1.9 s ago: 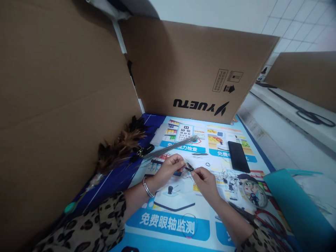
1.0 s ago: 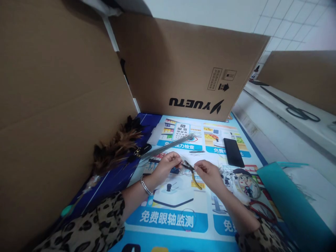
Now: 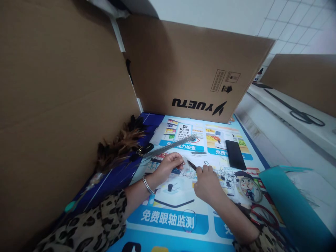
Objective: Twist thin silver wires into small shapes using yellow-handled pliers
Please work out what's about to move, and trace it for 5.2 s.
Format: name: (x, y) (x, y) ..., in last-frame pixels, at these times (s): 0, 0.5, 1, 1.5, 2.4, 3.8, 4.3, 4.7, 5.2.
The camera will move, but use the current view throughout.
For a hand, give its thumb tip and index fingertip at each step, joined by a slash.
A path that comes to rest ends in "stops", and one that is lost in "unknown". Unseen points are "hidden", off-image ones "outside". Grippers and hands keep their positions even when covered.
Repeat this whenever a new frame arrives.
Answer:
yellow-handled pliers: (194, 168) (196, 166) (204, 170) (200, 173) (199, 175) stops
thin silver wire piece: (185, 162) (185, 162) (185, 163) (187, 165) (187, 167) (186, 170) stops
left hand: (183, 159)/(182, 162) (184, 159)/(183, 162) (183, 159)/(183, 162) (185, 163)/(185, 164) (187, 165)/(186, 166) (186, 167)/(185, 169) stops
right hand: (197, 182)/(199, 173) (197, 179)/(199, 172) (206, 173)/(205, 170) (202, 178)/(201, 172) (201, 179)/(201, 174) (200, 180)/(198, 183) (201, 181)/(198, 180) (200, 182)/(198, 183) (200, 181)/(201, 186)

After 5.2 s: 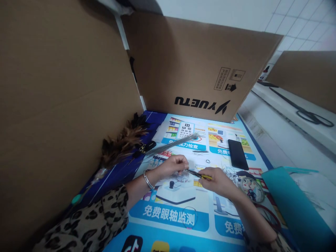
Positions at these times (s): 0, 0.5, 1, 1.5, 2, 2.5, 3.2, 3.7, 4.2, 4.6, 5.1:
yellow-handled pliers: (201, 176) (208, 163) (211, 147) stops
thin silver wire piece: (188, 168) (193, 152) (199, 138) (196, 138) (198, 138) stops
left hand: (189, 166)/(187, 168) (196, 151)/(193, 151) (198, 136)/(196, 137) (195, 135)/(194, 137) (197, 137)/(196, 138) (197, 138)/(196, 140) (198, 139)/(197, 141) (197, 138)/(197, 140) stops
right hand: (201, 179)/(202, 184) (209, 167)/(208, 171) (214, 151)/(211, 156) (215, 155)/(210, 152) (215, 156)/(209, 151) (212, 156)/(207, 150) (211, 156)/(207, 151) (211, 154)/(207, 150) (214, 154)/(209, 148) (212, 154)/(208, 149) (211, 154)/(206, 150)

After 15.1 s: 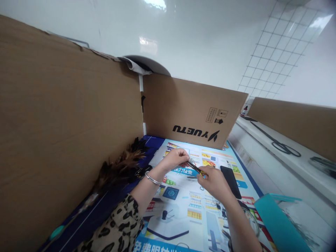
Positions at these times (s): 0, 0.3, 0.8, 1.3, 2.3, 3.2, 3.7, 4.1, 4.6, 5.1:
right hand: (201, 175)/(200, 177) (201, 175)/(200, 176) (199, 175)/(199, 175) (200, 176)/(201, 177) (202, 176)/(204, 180) (203, 176)/(203, 179) (204, 176)/(206, 180) (204, 176)/(205, 180) (203, 176)/(205, 181) (203, 175)/(203, 179)

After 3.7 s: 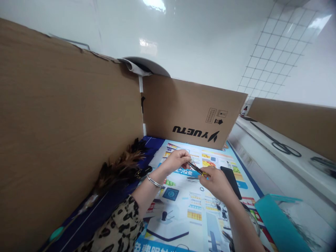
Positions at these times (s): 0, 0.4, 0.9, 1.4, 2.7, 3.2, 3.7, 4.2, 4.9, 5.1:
yellow-handled pliers: (201, 172) (201, 172) (201, 172) (201, 172) (205, 176) (209, 177) (208, 177) (205, 179) stops
thin silver wire piece: (191, 162) (191, 162) (191, 162) (191, 161) (199, 179) (202, 178) (201, 179) stops
left hand: (191, 159)/(190, 160) (192, 159)/(190, 161) (192, 159)/(191, 161) (192, 159)/(191, 161) (201, 174)/(199, 176) (202, 172)/(201, 174) (202, 176)/(200, 176) (200, 177)/(198, 177) (201, 177)/(198, 174) (200, 176)/(198, 173)

